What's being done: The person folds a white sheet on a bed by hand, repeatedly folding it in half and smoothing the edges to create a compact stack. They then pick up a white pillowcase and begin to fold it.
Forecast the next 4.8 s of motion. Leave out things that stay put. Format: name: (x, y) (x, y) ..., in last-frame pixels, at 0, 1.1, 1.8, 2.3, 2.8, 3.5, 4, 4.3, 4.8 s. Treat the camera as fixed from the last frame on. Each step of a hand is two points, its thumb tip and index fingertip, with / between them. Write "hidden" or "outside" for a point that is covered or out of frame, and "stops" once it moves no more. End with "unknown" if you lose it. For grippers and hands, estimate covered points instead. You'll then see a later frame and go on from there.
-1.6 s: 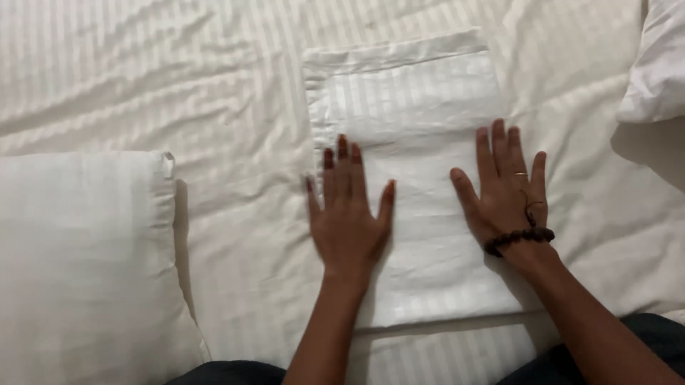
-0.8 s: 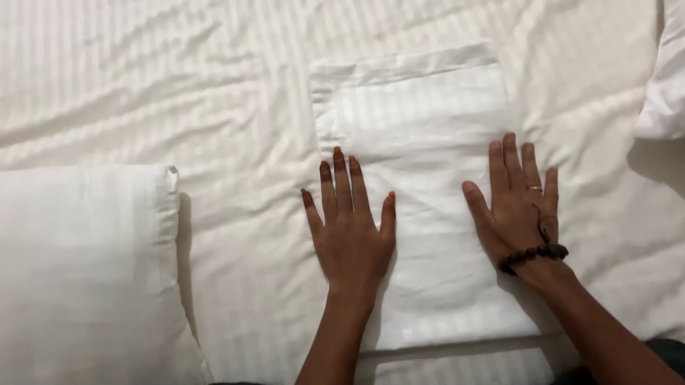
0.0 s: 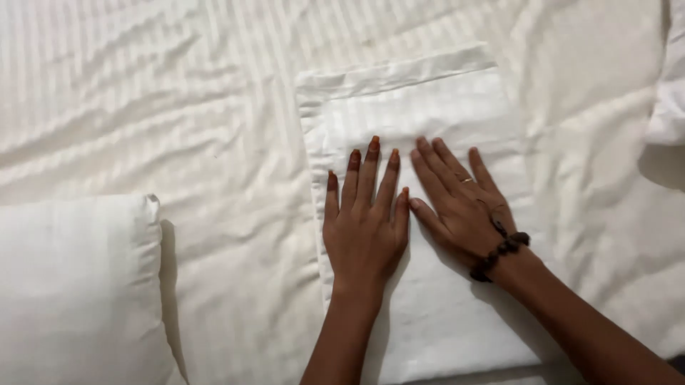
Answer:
white folded pillowcase: (426, 209) (433, 211) (439, 233) (431, 238) (440, 232) stops
left hand: (402, 189)/(393, 149) (331, 168)/(304, 172) (363, 218)/(318, 171) (355, 330)/(337, 201) (344, 222)/(328, 188) (357, 176)/(332, 139) (329, 175)/(289, 148) (379, 157)/(345, 127) (401, 130)/(387, 100)
right hand: (412, 202)/(417, 150) (517, 139)/(544, 121) (513, 183)/(540, 148) (534, 257)/(535, 171) (504, 176)/(537, 128) (465, 165)/(497, 114) (509, 144)/(554, 107) (453, 145)/(477, 92) (421, 150)/(402, 103)

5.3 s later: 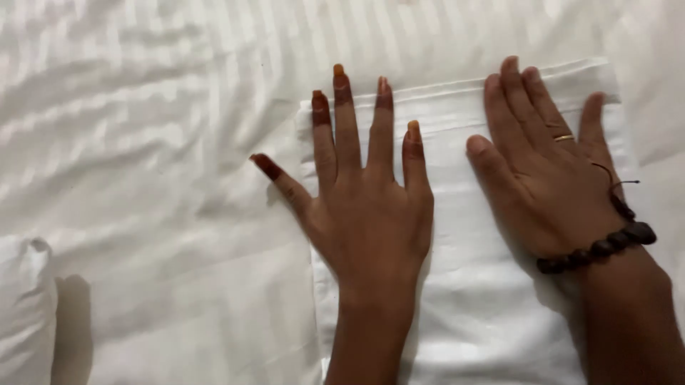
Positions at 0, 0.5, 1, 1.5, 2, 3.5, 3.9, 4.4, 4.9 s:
white folded pillowcase: (482, 262) (482, 262) (482, 262) (482, 262) (482, 262) (482, 262) (482, 262) (449, 170) (457, 210)
left hand: (416, 133)/(386, 80) (401, 128)/(340, 83) (423, 122)/(356, 67) (451, 142)/(430, 80) (429, 139)/(383, 77) (361, 251)/(312, 177) (333, 97)/(287, 34) outside (444, 207)/(409, 138)
right hand: (469, 143)/(493, 74) (556, 116)/(597, 59) (518, 130)/(557, 55) (478, 149)/(495, 78) (583, 133)/(648, 69) (556, 229)/(599, 149) (600, 98)/(618, 45) outside (450, 204)/(483, 110)

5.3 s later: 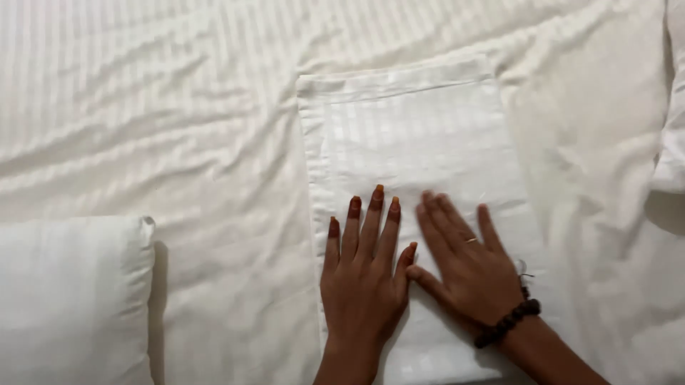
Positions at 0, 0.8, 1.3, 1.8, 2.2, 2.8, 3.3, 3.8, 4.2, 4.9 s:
white folded pillowcase: (423, 222) (423, 222) (423, 222) (423, 222) (423, 222) (423, 222) (423, 222) (423, 222) (423, 222) (440, 244)
left hand: (411, 244)/(394, 200) (385, 275)/(332, 230) (431, 299)/(406, 250) (390, 296)/(358, 250) (380, 279)/(330, 232) (412, 270)/(396, 225) (381, 248)/(340, 207) (401, 207)/(383, 164) (369, 253)/(325, 215) (370, 384)/(349, 303)
right hand: (413, 270)/(425, 206) (504, 258)/(546, 201) (448, 310)/(461, 251) (501, 284)/(527, 232) (530, 271)/(568, 219) (476, 266)/(494, 213) (510, 245)/(545, 197) (456, 209)/(472, 158) (520, 248)/(549, 197) (566, 360)/(549, 322)

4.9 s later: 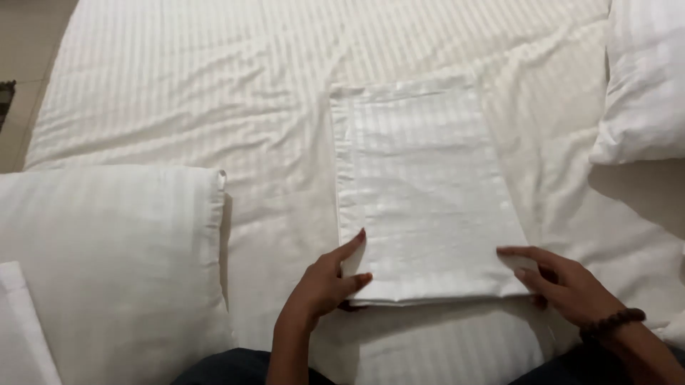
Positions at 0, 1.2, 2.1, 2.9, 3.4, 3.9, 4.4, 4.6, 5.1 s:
white folded pillowcase: (421, 190) (414, 164) stops
left hand: (371, 278)/(357, 232) (343, 133)/(336, 143) (373, 169)/(359, 155) (404, 177)/(391, 149) (413, 178)/(401, 148) (405, 178)/(377, 147) (385, 175)/(354, 145) (360, 169)/(327, 144) (406, 159)/(380, 131)
right hand: (513, 271)/(506, 253) (484, 113)/(489, 121) (500, 196)/(512, 172) (524, 195)/(533, 186) (407, 193)/(420, 157) (432, 192)/(460, 153) (449, 186)/(480, 150) (467, 176)/(499, 146) (438, 168)/(450, 132)

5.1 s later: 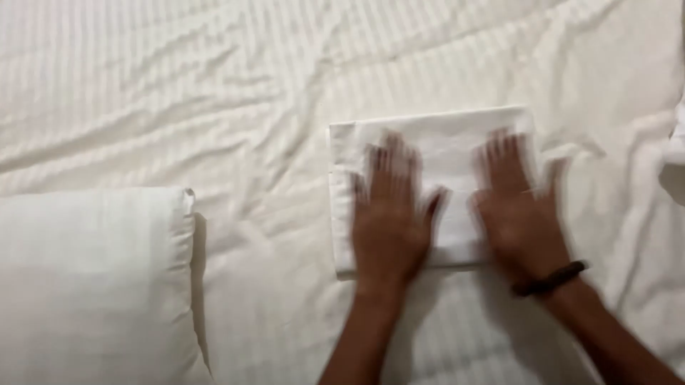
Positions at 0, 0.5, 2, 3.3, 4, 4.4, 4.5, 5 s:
left hand: (433, 189)/(396, 147) (401, 189)/(373, 151) (382, 152)/(340, 120) (419, 204)/(402, 161) (356, 192)/(337, 153) (433, 211)/(413, 165) (436, 218)/(424, 172) (431, 215)/(409, 168)
right hand: (476, 197)/(493, 147) (469, 197)/(493, 148) (459, 154)/(489, 111) (436, 227)/(448, 171) (516, 189)/(539, 150) (437, 226)/(442, 168) (424, 237)/(427, 181) (437, 227)/(449, 170)

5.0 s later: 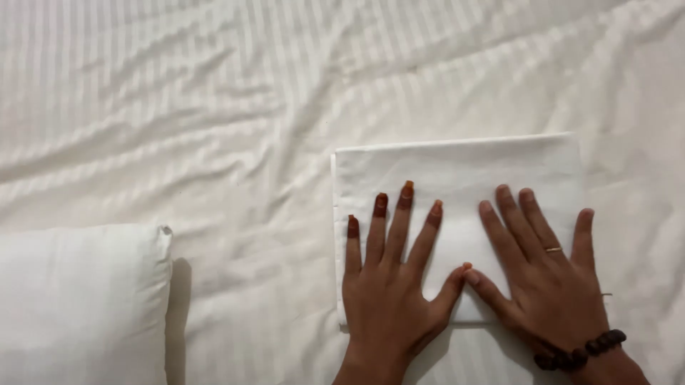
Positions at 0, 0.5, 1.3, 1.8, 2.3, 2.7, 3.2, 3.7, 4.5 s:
white folded pillowcase: (463, 230) (463, 230) (463, 230) (463, 230) (463, 230) (476, 235) (513, 181) (482, 200) (477, 209)
left hand: (464, 263)/(438, 203) (416, 232)/(387, 181) (386, 211)/(333, 170) (443, 238)/(437, 190) (396, 212)/(373, 166) (362, 193)/(306, 159) (343, 198)/(292, 115) (368, 216)/(347, 190) (402, 261)/(372, 184)
right hand: (469, 276)/(487, 205) (506, 246)/(537, 185) (563, 208)/(616, 143) (464, 251)/(478, 186) (518, 210)/(558, 154) (573, 193)/(597, 172) unknown

